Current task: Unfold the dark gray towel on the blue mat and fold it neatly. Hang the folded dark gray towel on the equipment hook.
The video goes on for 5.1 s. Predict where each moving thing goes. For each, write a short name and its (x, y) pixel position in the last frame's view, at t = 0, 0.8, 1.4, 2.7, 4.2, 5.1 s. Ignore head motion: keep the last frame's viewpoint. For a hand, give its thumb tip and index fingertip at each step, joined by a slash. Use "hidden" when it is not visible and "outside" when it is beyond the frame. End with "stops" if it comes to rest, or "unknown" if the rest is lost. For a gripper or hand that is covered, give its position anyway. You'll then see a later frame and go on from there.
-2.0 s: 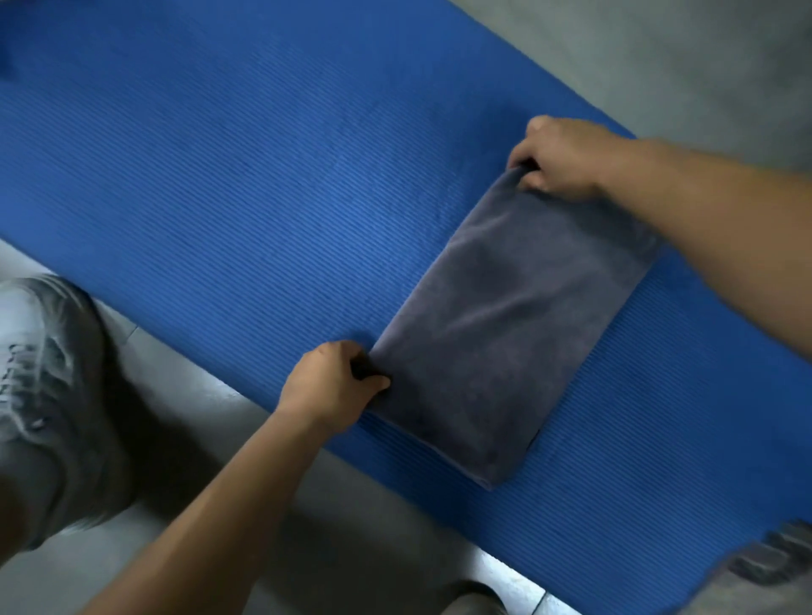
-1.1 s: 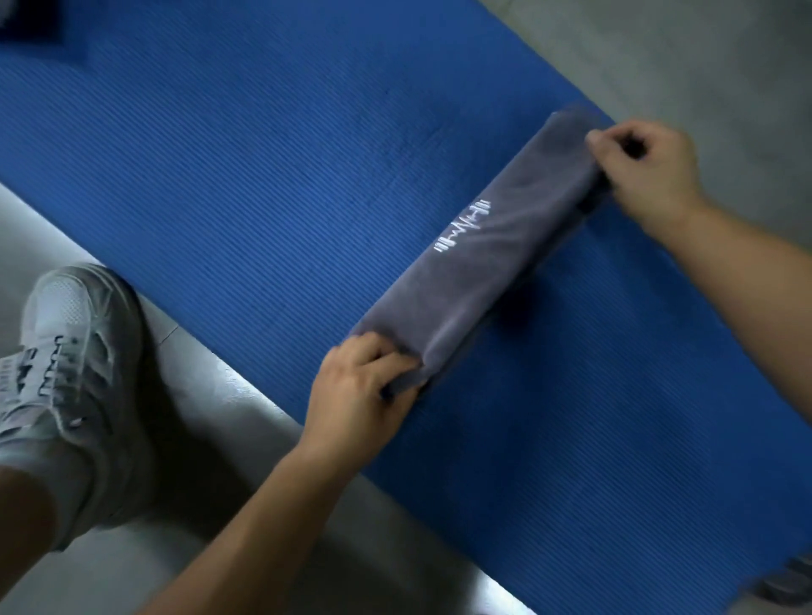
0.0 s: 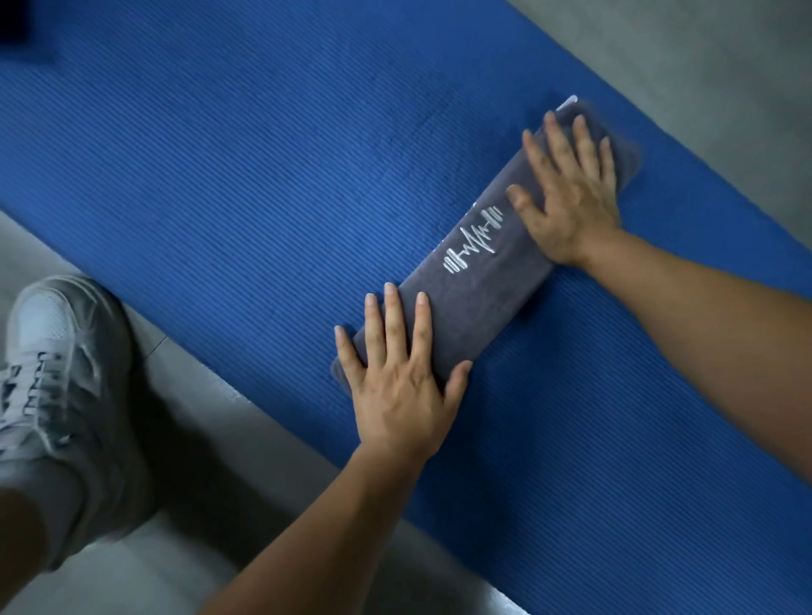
dark gray towel with white logo: (485, 264) (488, 270) (625, 239) hidden hidden hidden
left hand: (462, 359)/(413, 302) (453, 249)/(441, 227) (799, 51)/(768, 103) unknown
right hand: (512, 190)/(532, 134) (518, 265)/(536, 232) outside/(744, 150) unknown

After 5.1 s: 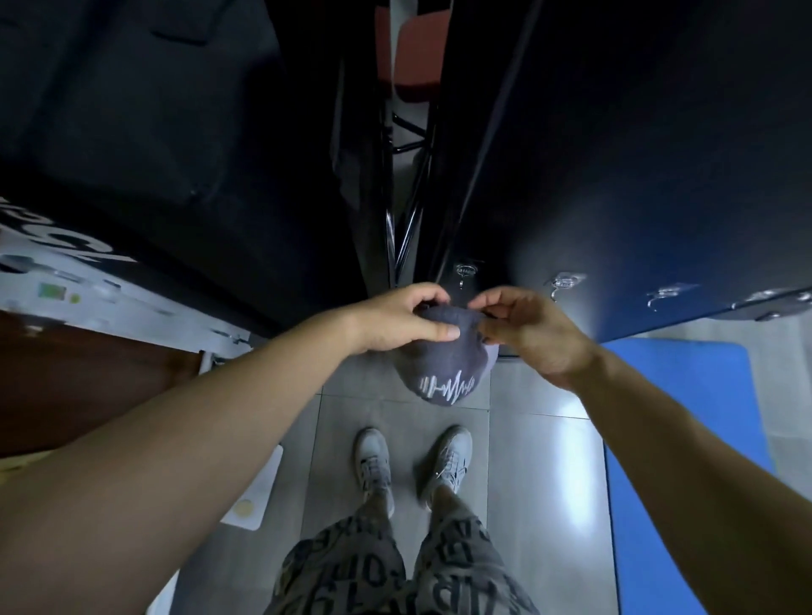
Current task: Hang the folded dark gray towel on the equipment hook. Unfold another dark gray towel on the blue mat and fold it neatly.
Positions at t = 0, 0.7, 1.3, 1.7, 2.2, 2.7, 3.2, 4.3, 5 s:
dark gray towel with white logo: (447, 353) (452, 319) (457, 317) (461, 311) (461, 318) (456, 301) (456, 301) hidden hidden
left hand: (458, 332)/(455, 316) (446, 284)/(437, 279) (438, 291)/(439, 277) (463, 307)/(451, 277) (465, 296)/(446, 288) (582, 364)/(576, 345) outside outside outside
right hand: (478, 330)/(469, 313) (482, 294)/(475, 285) (472, 295)/(476, 276) (477, 300)/(469, 280) (477, 311)/(473, 288) (608, 425)/(604, 410) outside outside outside

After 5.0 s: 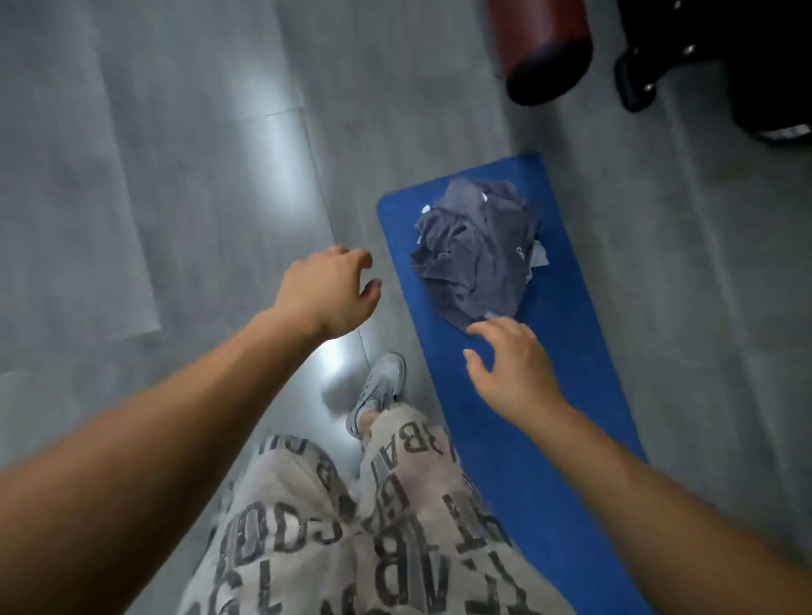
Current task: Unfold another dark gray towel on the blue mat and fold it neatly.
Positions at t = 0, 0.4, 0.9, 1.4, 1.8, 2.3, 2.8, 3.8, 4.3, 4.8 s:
dark gray towel with white logo: (492, 241) (492, 241) (492, 241) (487, 254) (536, 269) (611, 460) outside (585, 539) (581, 558) (575, 559)
left hand: (378, 277)/(367, 260) (440, 230)/(438, 224) (496, 218)/(505, 192) (503, 215)/(487, 217) (561, 224)/(546, 220) (730, 493)/(711, 474) outside (539, 503)/(535, 478) (578, 514)/(578, 510) (556, 535)/(574, 521)
right hand: (469, 352)/(471, 333) (471, 268)/(476, 259) (509, 227)/(528, 231) (513, 236)/(513, 243) (577, 253)/(585, 260) (709, 509)/(705, 511) outside (577, 550)/(577, 549) (576, 517)/(586, 495) (583, 541)/(595, 543)

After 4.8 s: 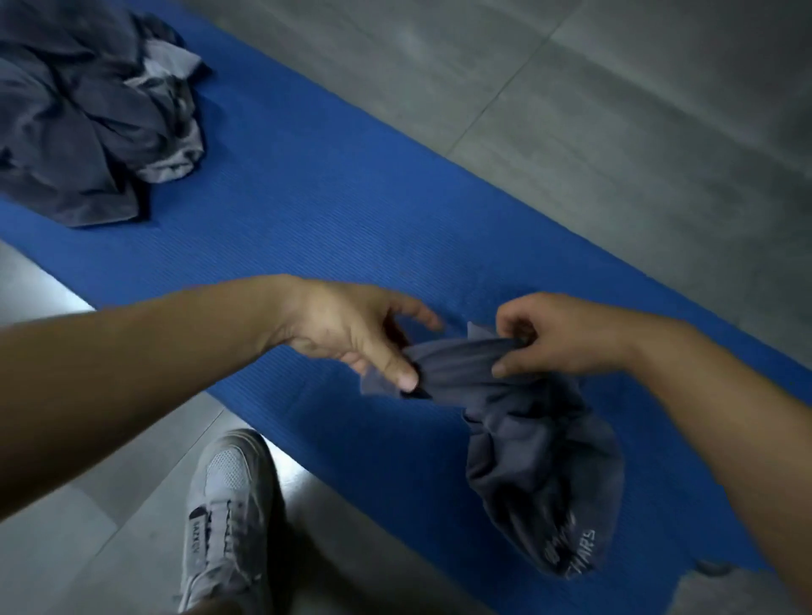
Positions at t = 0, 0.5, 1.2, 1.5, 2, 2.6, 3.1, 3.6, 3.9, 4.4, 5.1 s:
dark gray towel with white logo: (527, 425) (473, 428) (456, 422) (441, 424) (441, 427) (381, 333) (323, 293) (297, 264) (316, 268) (354, 312) (383, 295)
left hand: (404, 387)/(441, 339) (361, 291)/(391, 346) (334, 354)/(339, 351) (334, 291)/(382, 344) (356, 328)/(369, 333) (244, 332)/(234, 324) (190, 297)/(179, 304) (148, 253)/(131, 267) (226, 241)/(225, 238) (396, 303)/(406, 296) (435, 258)/(427, 260)
right hand: (492, 366)/(515, 349) (414, 354)/(417, 350) (417, 320)/(415, 324) (383, 317)/(387, 312) (377, 332)/(370, 317) (409, 158)/(408, 168) (353, 133)/(354, 144) (310, 122)/(313, 99) (363, 191)/(377, 185) (403, 338)/(420, 330) (416, 301)/(437, 312)

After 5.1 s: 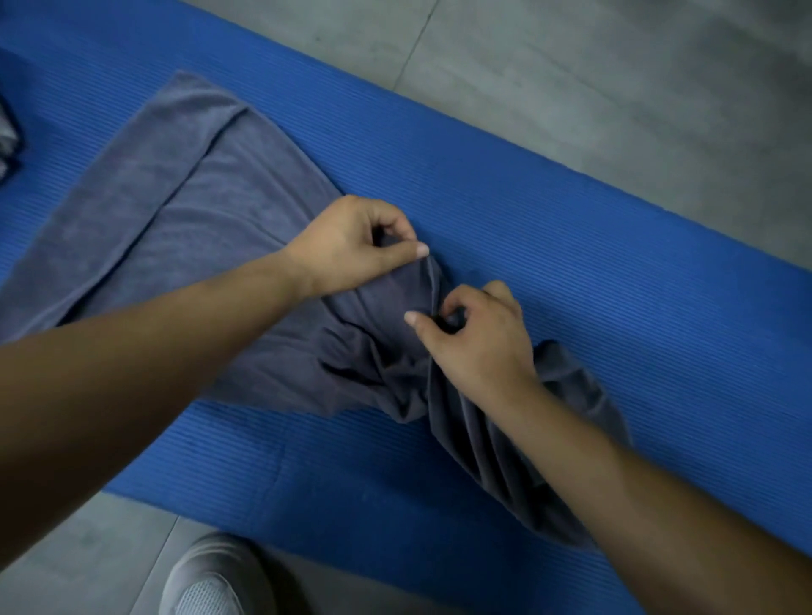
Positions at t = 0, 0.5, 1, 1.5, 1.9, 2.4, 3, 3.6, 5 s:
dark gray towel with white logo: (368, 323) (388, 312) (442, 330) (537, 364) (613, 384) (732, 447) (723, 448) (666, 407) (612, 361)
left hand: (424, 247)/(412, 250) (438, 207)/(424, 216) (525, 266)/(527, 258) (656, 348)/(663, 295) (725, 317)/(684, 314) (799, 396)/(786, 391) (800, 353)/(774, 356) (774, 281)/(757, 275) (725, 399)/(690, 354)
right hand: (411, 313)/(442, 320) (522, 279)/(516, 282) (556, 318)/(562, 299) (687, 367)/(686, 357) (686, 424)/(688, 422) outside outside outside (784, 433)/(784, 422)

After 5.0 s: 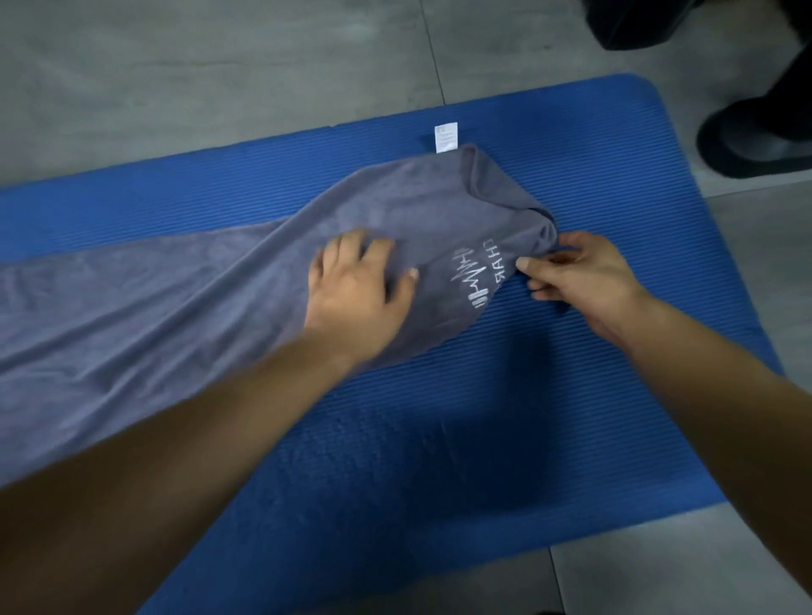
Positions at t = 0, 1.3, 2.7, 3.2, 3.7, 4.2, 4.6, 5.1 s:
dark gray towel with white logo: (247, 311) (241, 327) (335, 341) (297, 324) (150, 318) outside outside outside
left hand: (414, 271)/(391, 245) (416, 331)/(380, 264) (324, 218)/(318, 218) (273, 238)/(269, 213) outside outside outside outside
right hand: (515, 261)/(534, 247) (539, 358)/(536, 355) (495, 173)/(501, 175) (400, 223)/(407, 214) outside outside outside outside

